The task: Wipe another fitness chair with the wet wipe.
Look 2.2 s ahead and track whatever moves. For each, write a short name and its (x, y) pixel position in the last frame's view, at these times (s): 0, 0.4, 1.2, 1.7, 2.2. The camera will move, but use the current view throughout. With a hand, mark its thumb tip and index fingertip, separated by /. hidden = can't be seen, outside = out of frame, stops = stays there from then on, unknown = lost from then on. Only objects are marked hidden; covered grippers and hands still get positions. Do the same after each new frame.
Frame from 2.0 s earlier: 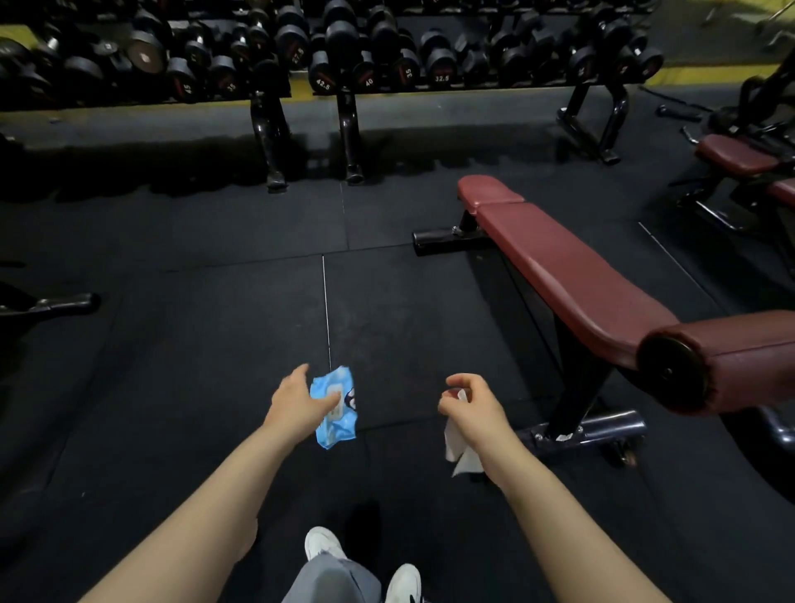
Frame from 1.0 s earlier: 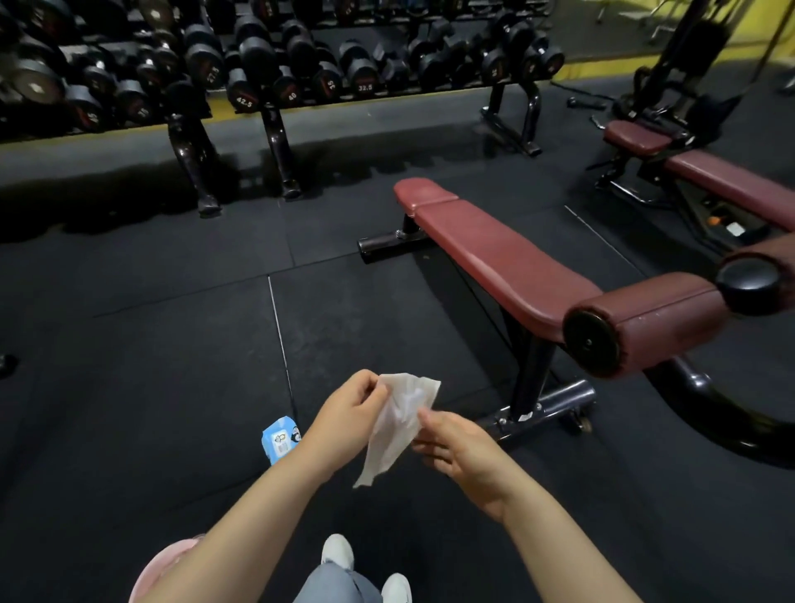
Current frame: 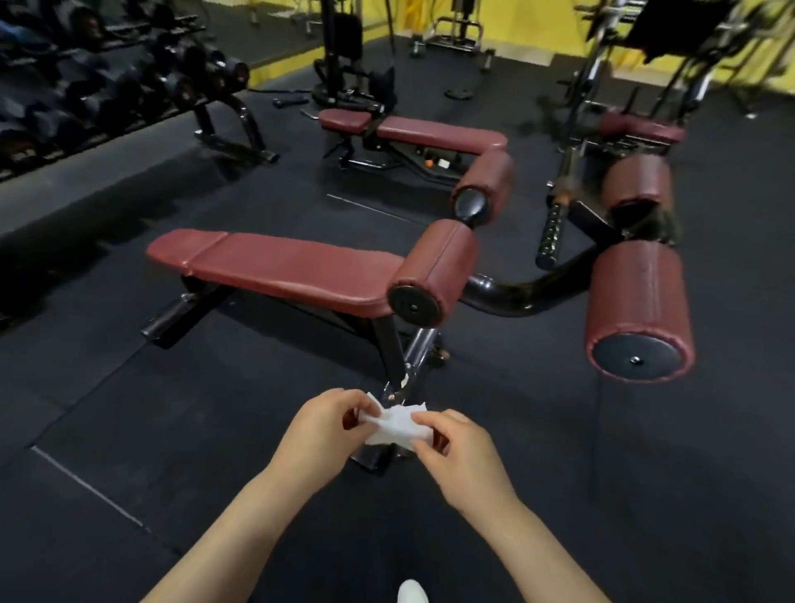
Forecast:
white wet wipe: (397, 425) (492, 433) (727, 224) (661, 332) (683, 360)
left hand: (372, 424)/(380, 420) (466, 395)/(467, 406) (641, 277)/(654, 273) (612, 268)/(637, 263) (639, 271)/(683, 259)
right hand: (414, 437)/(407, 415) (517, 427)/(513, 433) (746, 230)/(720, 228) (689, 352)/(660, 319) (706, 379)/(682, 343)

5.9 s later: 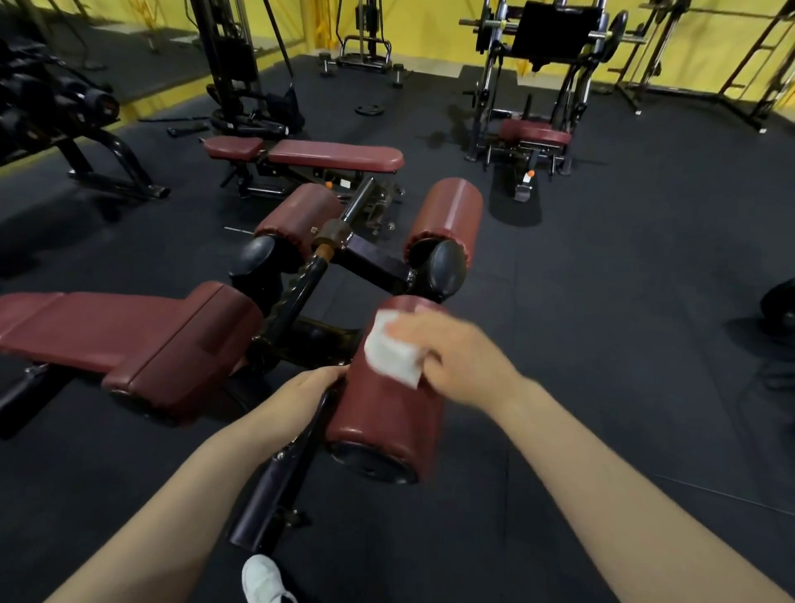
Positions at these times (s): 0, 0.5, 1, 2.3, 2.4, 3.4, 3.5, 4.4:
white wet wipe: (393, 351) (388, 358) (380, 400) (466, 420) (475, 456) (724, 456) (720, 431) (520, 210)
right hand: (430, 354)/(387, 332) (429, 354)/(387, 336) (424, 395)/(374, 379) (483, 420)/(500, 456) (495, 460)/(519, 496) (753, 447)/(721, 436) (744, 424)/(711, 413) (530, 208)/(515, 203)

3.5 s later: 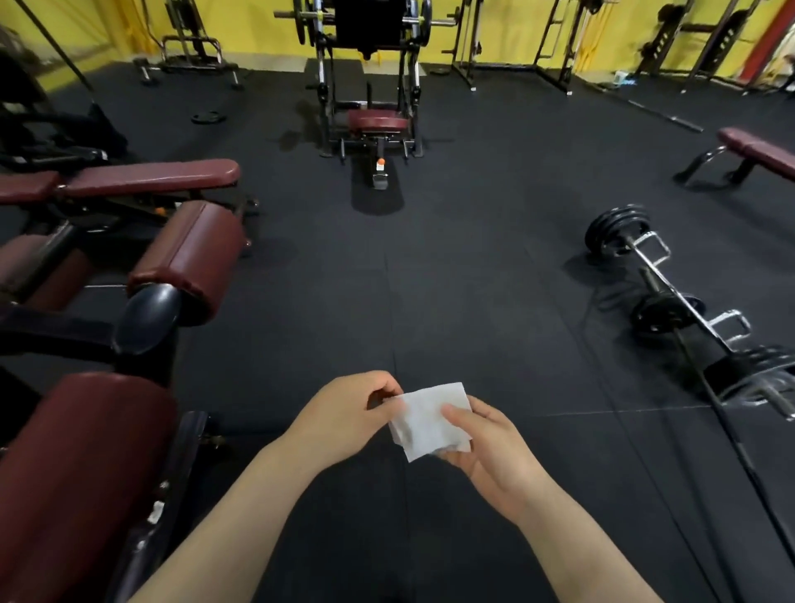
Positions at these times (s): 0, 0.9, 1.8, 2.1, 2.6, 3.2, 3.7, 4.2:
white wet wipe: (430, 420) (264, 225) (224, 211) (205, 248) (176, 228) (165, 259) (181, 223) (201, 204)
left hand: (401, 398)/(402, 402) (206, 246)/(208, 224) (167, 268)/(185, 234) (186, 250)/(184, 238) (116, 236)/(137, 234) (121, 243)/(154, 244) (119, 245)/(145, 257) (113, 264)/(147, 274)
right hand: (445, 407)/(426, 403) (273, 220)/(258, 218) (252, 226)/(222, 204) (231, 259)/(197, 245) (196, 226)/(170, 228) (192, 250)/(168, 257) (210, 222)/(180, 221) (231, 206)/(210, 204)

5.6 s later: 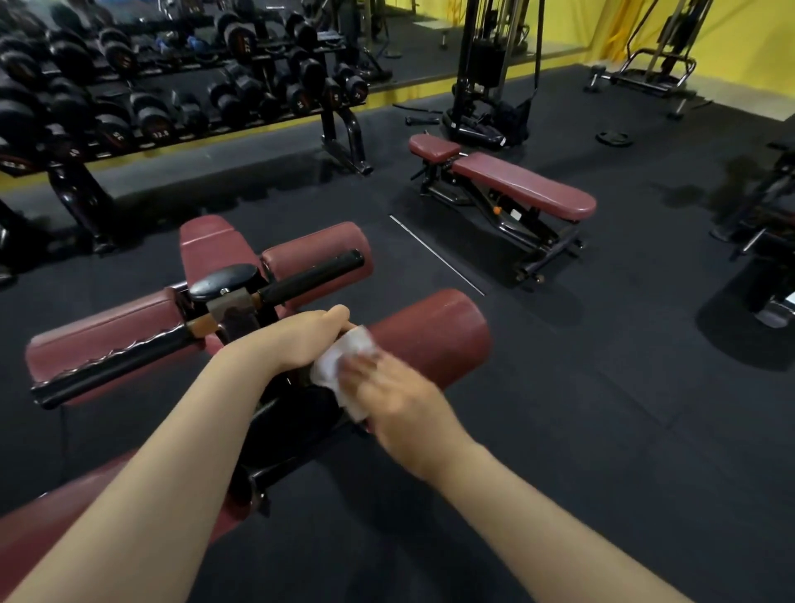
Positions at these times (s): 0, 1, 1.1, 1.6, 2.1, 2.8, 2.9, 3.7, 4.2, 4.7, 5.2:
white wet wipe: (344, 369) (371, 351) (344, 374) (379, 521) outside outside outside outside (77, 347) (82, 342) (45, 359)
left hand: (344, 312)/(362, 349) (337, 316)/(368, 339) (339, 311)/(365, 331) (326, 449)/(362, 418) outside outside outside outside (20, 304)/(32, 299) (73, 291)/(69, 291) (88, 300)/(93, 301)
right hand: (370, 379)/(351, 361) (396, 378)/(374, 355) (375, 398)/(348, 374) (399, 507)/(376, 496) outside outside outside outside (81, 350)/(70, 341) (82, 366)/(87, 327) (60, 366)/(61, 342)

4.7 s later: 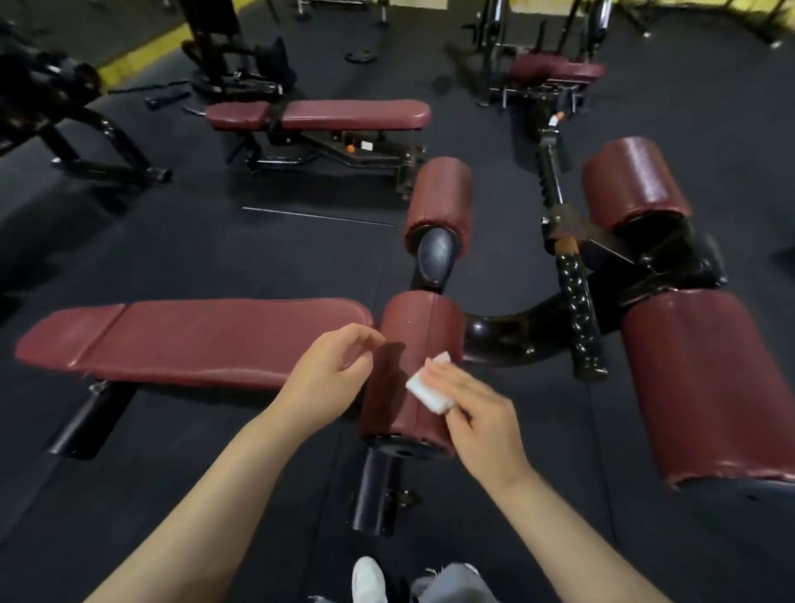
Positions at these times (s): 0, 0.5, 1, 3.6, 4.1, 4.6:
white wet wipe: (430, 385) (436, 421) (436, 412) (414, 289) (396, 346) (388, 395)
left hand: (366, 352)/(387, 344) (397, 343)/(420, 333) (403, 353)/(437, 333) (356, 370)/(387, 368) (360, 376)/(387, 375) (350, 373)/(370, 356)
right hand: (455, 401)/(428, 364) (465, 407)/(427, 395) (444, 422)/(440, 412) (412, 300)/(412, 298) (402, 330)/(405, 344) (399, 383)/(402, 382)

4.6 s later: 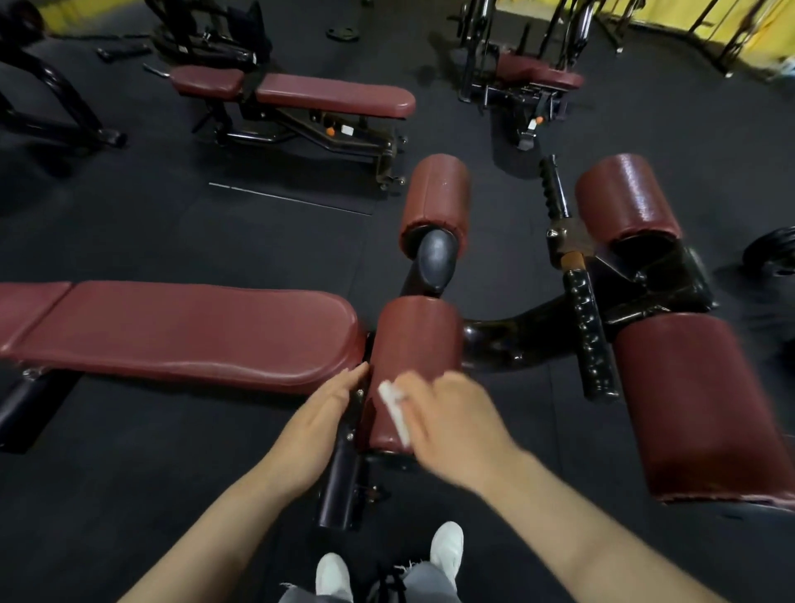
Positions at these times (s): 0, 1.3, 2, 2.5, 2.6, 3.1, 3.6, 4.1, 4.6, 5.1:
white wet wipe: (395, 410) (391, 435) (398, 477) (291, 355) (291, 340) (366, 291) (424, 224) (434, 197) (443, 171) (458, 167)
left hand: (349, 382)/(368, 363) (351, 395)/(369, 365) (382, 463)/(385, 468) (272, 357)/(259, 354) (271, 345)/(260, 344) (329, 281)/(335, 276) (371, 218)/(382, 212) (370, 205)/(378, 198) (380, 203)/(401, 191) (404, 206)/(434, 177)
right hand: (407, 398)/(409, 396) (392, 430)/(395, 434) (400, 458)/(398, 469) (291, 373)/(289, 364) (294, 354)/(288, 341) (376, 289)/(377, 288) (428, 220)/(429, 213) (437, 193)/(435, 192) (449, 165)/(453, 170) (461, 162)/(464, 170)

